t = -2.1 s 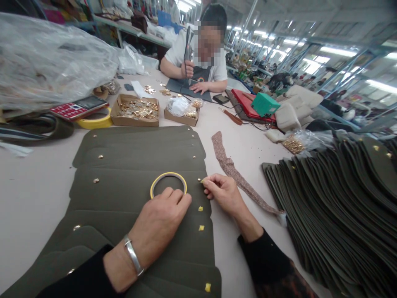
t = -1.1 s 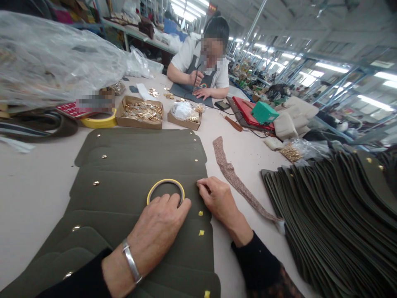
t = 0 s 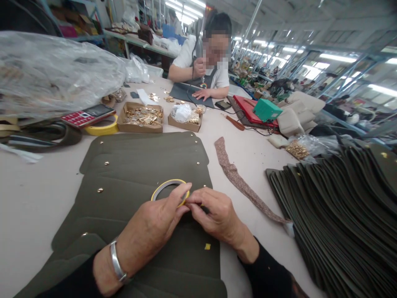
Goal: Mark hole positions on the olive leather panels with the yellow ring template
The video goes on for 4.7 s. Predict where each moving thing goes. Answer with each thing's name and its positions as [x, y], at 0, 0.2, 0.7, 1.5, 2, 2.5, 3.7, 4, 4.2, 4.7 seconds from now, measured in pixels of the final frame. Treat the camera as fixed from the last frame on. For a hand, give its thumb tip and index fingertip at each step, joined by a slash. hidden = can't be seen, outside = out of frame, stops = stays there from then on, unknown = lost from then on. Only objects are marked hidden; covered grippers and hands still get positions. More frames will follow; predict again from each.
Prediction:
yellow tape roll ring: [169, 195] [172, 194] [173, 193] [167, 185] [162, 181] [167, 191] [171, 190] [165, 188] [172, 195] [168, 190]
left hand: [186, 208]/[191, 187] [185, 207]/[191, 191] [188, 208]/[189, 213] [178, 201]/[183, 200] [179, 194]/[179, 198] [181, 205]/[188, 196] [183, 204]/[189, 192] [183, 203]/[185, 206] [189, 211]/[190, 216] [177, 207]/[183, 212]
right hand: [193, 204]/[186, 206] [194, 204]/[190, 209] [204, 190]/[201, 192] [208, 184]/[209, 176] [208, 186]/[203, 191] [206, 202]/[200, 203] [194, 200]/[190, 206] [194, 199]/[191, 204] [203, 185]/[204, 189] [205, 187]/[203, 191]

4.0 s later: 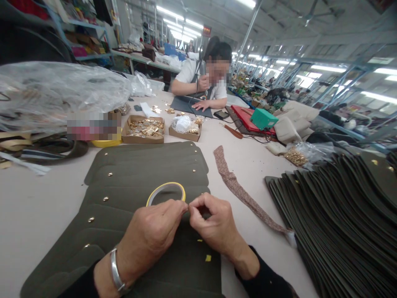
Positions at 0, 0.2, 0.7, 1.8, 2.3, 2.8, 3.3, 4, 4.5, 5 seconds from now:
yellow tape roll ring: [166, 198] [173, 205] [169, 200] [166, 205] [170, 203] [166, 198] [169, 202] stops
left hand: [183, 212]/[186, 215] [189, 221]/[190, 225] [177, 217]/[183, 222] [179, 218]/[185, 220] [185, 214]/[190, 194] [180, 210]/[184, 214] [179, 217]/[183, 221] stops
right hand: [194, 208]/[192, 213] [202, 195]/[204, 198] [205, 196]/[203, 200] [204, 211]/[201, 214] [193, 209]/[187, 210] [191, 208]/[188, 211] [203, 193]/[204, 197] [204, 189]/[204, 183] [204, 195]/[200, 192] [206, 190]/[203, 194]

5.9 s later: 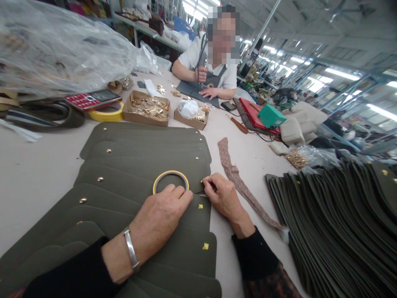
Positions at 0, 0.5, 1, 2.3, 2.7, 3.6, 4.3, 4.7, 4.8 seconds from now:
yellow tape roll ring: [171, 186] [171, 186] [171, 186] [171, 186] [165, 178] [174, 180] [175, 180] [166, 179] [168, 179]
left hand: [180, 203]/[184, 207] [180, 203]/[185, 207] [181, 203]/[184, 206] [185, 202]/[185, 207] [182, 192]/[180, 193] [186, 194]/[194, 173] [185, 194]/[193, 176] [183, 191]/[184, 196] [186, 195]/[187, 198]
right hand: [207, 183]/[204, 186] [211, 178]/[206, 178] [206, 184]/[202, 184] [206, 180]/[200, 177] [204, 182]/[200, 182] [202, 185]/[195, 182] [195, 190]/[191, 195] [195, 187]/[191, 191] [200, 181]/[198, 184]

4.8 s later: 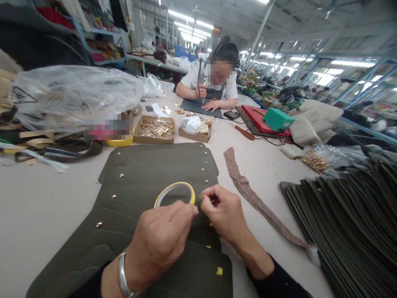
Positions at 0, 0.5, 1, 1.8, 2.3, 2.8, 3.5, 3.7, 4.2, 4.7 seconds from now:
left hand: [193, 216]/[195, 219] [185, 217]/[190, 222] [184, 217]/[189, 222] [188, 214]/[195, 214] [195, 214]/[198, 193] [195, 215]/[198, 196] [197, 219]/[196, 222] [190, 209]/[192, 208] [189, 212]/[191, 213] [187, 213]/[191, 213]
right hand: [207, 198]/[206, 202] [211, 195]/[211, 198] [212, 194]/[213, 188] [215, 213]/[211, 221] [202, 208]/[196, 210] [201, 208]/[197, 210] [206, 196]/[206, 198] [210, 191]/[211, 193] [209, 206]/[212, 208] [211, 215]/[208, 217]

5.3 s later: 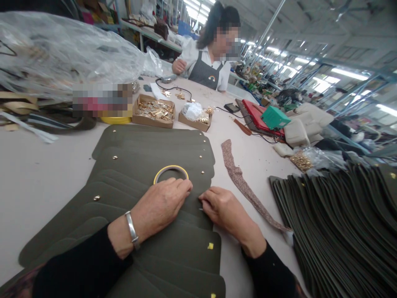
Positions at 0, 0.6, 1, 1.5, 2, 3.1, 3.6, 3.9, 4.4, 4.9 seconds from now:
yellow tape roll ring: [171, 180] [178, 184] [179, 184] [174, 181] [173, 180] [174, 182] [177, 178] [177, 177] [177, 181] [175, 178]
left hand: [186, 192]/[188, 194] [191, 196]/[202, 179] [191, 197]/[199, 177] [189, 192]/[190, 197] [184, 195]/[187, 199] [182, 197]/[186, 202] [189, 191]/[193, 194] [190, 190]/[197, 178] [190, 193]/[196, 178] [189, 191]/[189, 196]
right hand: [205, 200]/[201, 203] [209, 197]/[200, 195] [202, 195]/[194, 196] [201, 193]/[196, 195] [209, 178]/[208, 181] [206, 183]/[201, 183] [204, 197]/[200, 200] [202, 187]/[195, 182] [199, 190]/[193, 194] [201, 184]/[199, 186]

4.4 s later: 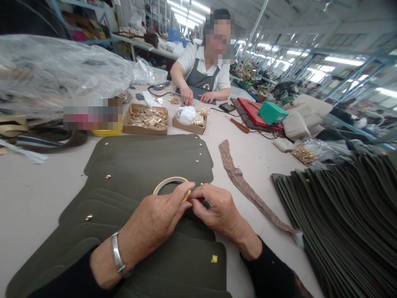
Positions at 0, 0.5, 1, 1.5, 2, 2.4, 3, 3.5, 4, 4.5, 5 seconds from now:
yellow tape roll ring: [172, 191] [170, 188] [168, 189] [168, 188] [163, 185] [171, 186] [171, 187] [170, 190] [168, 186] [166, 185] [170, 182]
left hand: [187, 203]/[192, 186] [185, 201]/[186, 206] [178, 205]/[183, 209] [179, 204]/[183, 208] [180, 195]/[182, 197] [184, 199]/[192, 188] [183, 197]/[188, 185] [184, 201]/[185, 205] [177, 201]/[183, 205] [178, 200]/[182, 203] [181, 193]/[187, 192]
right hand: [196, 199]/[190, 204] [198, 192]/[196, 194] [204, 183]/[204, 186] [205, 182]/[206, 175] [205, 184]/[200, 188] [203, 193]/[199, 195] [195, 194]/[190, 198] [204, 178]/[203, 182] [203, 178]/[201, 182] [205, 179]/[201, 180] [202, 188]/[200, 192]

